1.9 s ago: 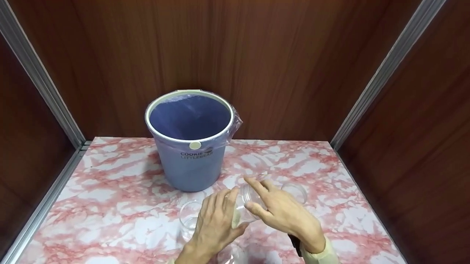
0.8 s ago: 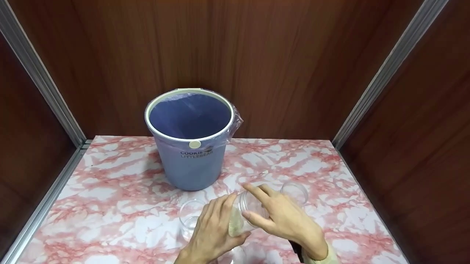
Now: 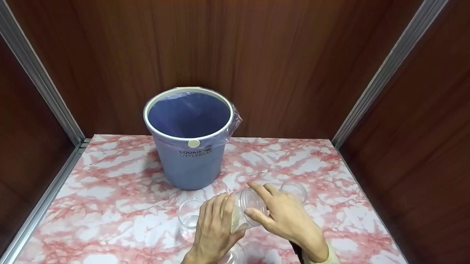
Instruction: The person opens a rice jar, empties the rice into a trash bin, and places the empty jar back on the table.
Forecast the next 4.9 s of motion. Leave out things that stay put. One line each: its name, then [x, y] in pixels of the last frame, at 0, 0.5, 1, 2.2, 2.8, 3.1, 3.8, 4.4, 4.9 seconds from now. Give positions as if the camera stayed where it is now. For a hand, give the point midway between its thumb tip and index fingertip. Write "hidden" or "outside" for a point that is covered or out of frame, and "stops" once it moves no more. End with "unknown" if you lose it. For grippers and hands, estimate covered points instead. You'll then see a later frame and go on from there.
clear plastic rice jar: [242, 213] [241, 221] [241, 216] [240, 216] [233, 206] [225, 198] [205, 175] [188, 157] [180, 144]
clear plastic jar lid: [254, 205] [251, 215] [253, 209] [252, 209] [256, 200] [260, 206] [261, 231] [262, 250] [265, 252]
left hand: [245, 209] [246, 217] [246, 211] [246, 214] [237, 205] [229, 196] [209, 174] [192, 157] [184, 145]
right hand: [250, 194] [247, 211] [246, 194] [245, 201] [256, 197] [259, 201] [256, 225] [255, 245] [256, 252]

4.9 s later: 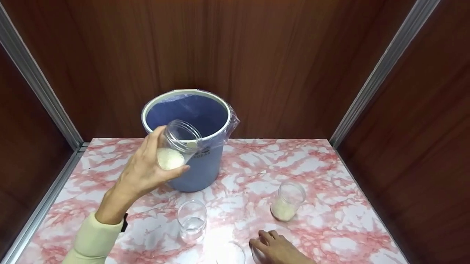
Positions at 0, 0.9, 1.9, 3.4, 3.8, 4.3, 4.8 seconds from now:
clear plastic rice jar: [178, 146] [170, 129] [169, 122] [171, 123] [174, 122] [175, 122] [178, 123]
left hand: [182, 147] [173, 131] [172, 123] [175, 123] [176, 124] [177, 123] [181, 125]

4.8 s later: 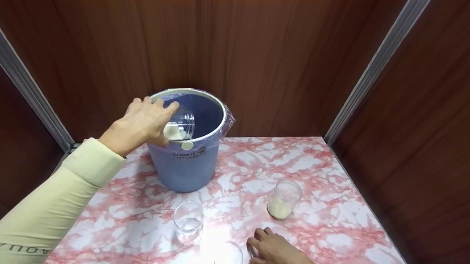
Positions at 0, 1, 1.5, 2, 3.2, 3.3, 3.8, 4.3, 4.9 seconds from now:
clear plastic rice jar: [173, 122] [174, 123] [176, 119] [177, 118] [178, 115] [177, 115] [178, 116] [170, 112] [165, 110]
left hand: [175, 124] [175, 123] [177, 121] [178, 119] [188, 116] [190, 117] [187, 123] [189, 118] [177, 108]

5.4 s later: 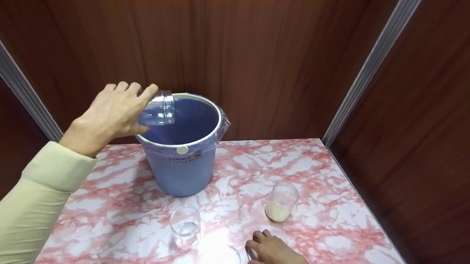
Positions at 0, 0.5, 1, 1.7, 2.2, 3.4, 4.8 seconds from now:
clear plastic rice jar: [149, 109] [139, 116] [120, 134] [122, 170] [131, 196] [142, 224] [146, 227]
left hand: [154, 111] [142, 117] [129, 137] [133, 171] [138, 194] [150, 220] [148, 219]
right hand: [249, 252] [249, 251] [250, 250] [250, 248] [251, 241] [268, 197] [278, 187]

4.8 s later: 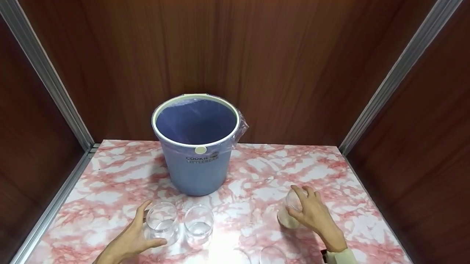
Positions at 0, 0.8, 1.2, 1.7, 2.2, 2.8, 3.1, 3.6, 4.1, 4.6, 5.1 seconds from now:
clear plastic rice jar: [295, 209] [286, 206] [279, 203] [273, 202] [260, 205] [261, 208] [263, 211] [261, 214] [258, 212] stops
clear plastic jar lid: [300, 200] [298, 196] [295, 194] [292, 194] [279, 196] [275, 200] [279, 202] [276, 207] [273, 204] [269, 206] [270, 206]
left hand: [163, 216] [181, 197] [205, 195] [230, 198] [256, 206] [263, 208] [268, 210] [266, 213] [262, 212] [260, 213] [259, 216]
right hand: [293, 194] [295, 190] [292, 187] [287, 188] [276, 191] [271, 193] [273, 191] [271, 202] [271, 193] [267, 198] [270, 194]

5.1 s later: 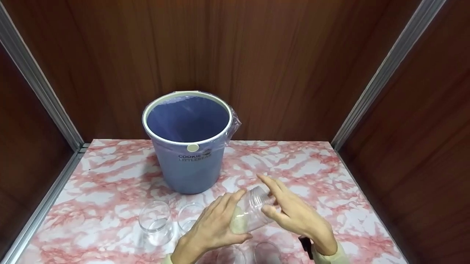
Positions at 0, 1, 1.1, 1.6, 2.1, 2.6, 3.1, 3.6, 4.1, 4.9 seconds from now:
clear plastic rice jar: [248, 211] [248, 215] [249, 215] [246, 222] [249, 219] [250, 222] [250, 227] [249, 223] [245, 222] [226, 196]
clear plastic jar lid: [263, 202] [262, 207] [263, 208] [261, 217] [262, 211] [264, 212] [264, 218] [263, 214] [259, 211] [273, 205]
left hand: [252, 212] [251, 215] [252, 215] [251, 219] [253, 217] [254, 220] [254, 223] [254, 221] [252, 219] [230, 196]
right hand: [263, 190] [261, 195] [258, 196] [260, 212] [257, 199] [261, 203] [256, 211] [256, 204] [253, 204] [273, 196]

